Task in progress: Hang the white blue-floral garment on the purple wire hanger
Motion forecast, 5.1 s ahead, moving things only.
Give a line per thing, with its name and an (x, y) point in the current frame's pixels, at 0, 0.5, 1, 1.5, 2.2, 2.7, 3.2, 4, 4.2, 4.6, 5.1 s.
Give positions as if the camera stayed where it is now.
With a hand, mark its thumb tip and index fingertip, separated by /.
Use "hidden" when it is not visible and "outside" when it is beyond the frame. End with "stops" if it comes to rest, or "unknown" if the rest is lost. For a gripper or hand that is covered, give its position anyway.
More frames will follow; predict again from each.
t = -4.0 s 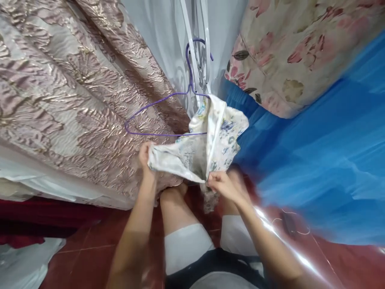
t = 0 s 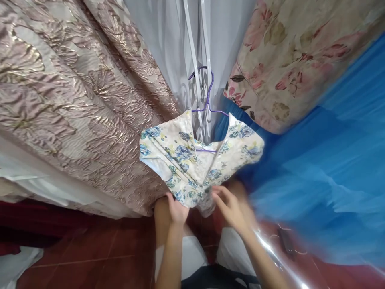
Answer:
white blue-floral garment: (199, 167) (201, 166) (207, 163) (207, 157) (207, 162) (213, 147) (229, 160) (246, 210) (247, 194) (226, 168) (204, 156)
left hand: (171, 193)/(189, 183) (185, 198)/(183, 193) (214, 194)/(215, 192) (216, 198)/(218, 198) (207, 127)/(209, 128) (147, 124)/(148, 125) (213, 173)/(217, 175) (221, 222)/(225, 219) (215, 208)/(211, 214) (190, 181)/(192, 175) (147, 145)/(151, 144)
right hand: (212, 194)/(210, 192) (209, 191)/(214, 202) (213, 186)/(216, 200) (209, 125)/(207, 137) (209, 129)/(211, 141) (205, 171)/(209, 179) (209, 193)/(212, 198) (253, 197)/(252, 201) (276, 170)/(277, 173) (242, 117)/(247, 120) (231, 124)/(232, 122)

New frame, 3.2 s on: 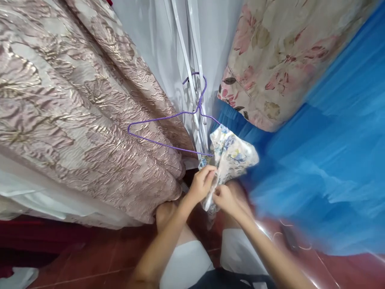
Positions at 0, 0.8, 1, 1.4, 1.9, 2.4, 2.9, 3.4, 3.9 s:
white blue-floral garment: (227, 161) (248, 207) (247, 192) (225, 168) (204, 157) (203, 157) (208, 158) (210, 155) (211, 159)
purple wire hanger: (191, 130) (191, 130) (191, 130) (191, 130) (191, 130) (191, 130) (206, 116) (217, 118) (207, 118)
left hand: (213, 174)/(217, 176) (224, 221)/(228, 219) (218, 208)/(214, 215) (191, 184)/(193, 178) (146, 151)/(150, 150) (165, 123)/(154, 111) (176, 131)/(179, 131) unknown
right hand: (210, 195)/(214, 200) (253, 194)/(252, 198) (272, 166)/(273, 169) (237, 118)/(241, 120) (227, 125)/(228, 123) (234, 127)/(234, 119) (254, 118)/(262, 132) (260, 123)/(259, 133) (247, 125)/(251, 138)

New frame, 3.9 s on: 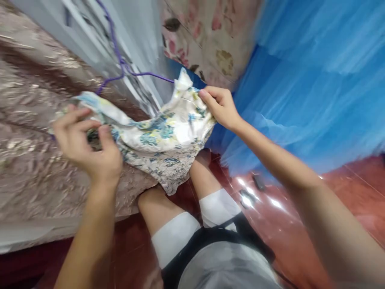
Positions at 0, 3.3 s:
white blue-floral garment: (161, 140) (142, 164)
purple wire hanger: (128, 83) (128, 97)
left hand: (105, 126)/(101, 123) (99, 165)/(85, 151)
right hand: (194, 87)/(206, 105) (171, 173)/(178, 179)

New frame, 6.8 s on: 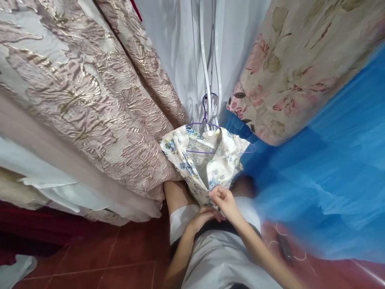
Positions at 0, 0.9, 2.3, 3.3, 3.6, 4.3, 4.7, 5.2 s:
white blue-floral garment: (205, 165) (206, 168) (205, 166) (202, 169) (200, 168) (205, 173) (205, 171) (206, 162)
right hand: (208, 192)/(213, 199) (218, 213)/(226, 223) (216, 209)/(218, 214) (212, 186)/(214, 193) (204, 147)/(208, 158) (207, 155)/(211, 163) (206, 161)/(208, 167) (206, 185)/(210, 188)

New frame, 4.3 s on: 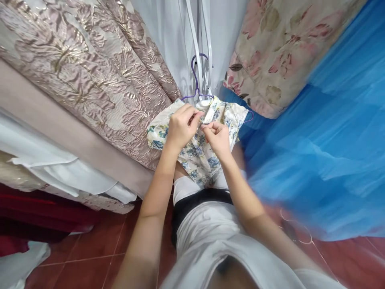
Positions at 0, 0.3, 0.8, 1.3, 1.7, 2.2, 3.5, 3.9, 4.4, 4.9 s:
white blue-floral garment: (200, 143) (199, 141) (202, 137) (209, 140) (212, 138) (212, 156) (209, 180) (197, 175) (214, 171) (210, 156)
left hand: (202, 113)/(200, 121) (198, 102)/(197, 111) (126, 110)/(139, 125) (190, 148)/(185, 155) (204, 149)/(191, 158) (200, 156)/(188, 157) (212, 169)/(215, 163) (183, 165)/(183, 148) (190, 171)/(190, 159) (184, 166)/(183, 153)
right hand: (200, 124)/(205, 134) (200, 133)/(203, 140) (202, 159)/(206, 161) (199, 167)/(202, 169) (207, 154)/(210, 127) (231, 141)/(235, 135) (219, 157)/(216, 153) (217, 177)/(212, 170) (259, 138)/(262, 130) (234, 112)/(232, 104)

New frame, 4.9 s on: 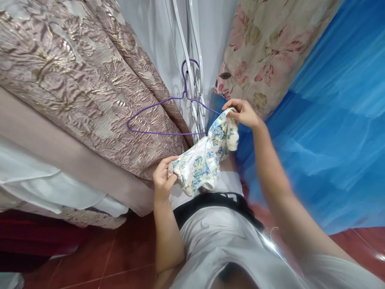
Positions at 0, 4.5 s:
white blue-floral garment: (205, 161) (158, 190)
right hand: (226, 117)/(223, 110) (184, 223)/(169, 182)

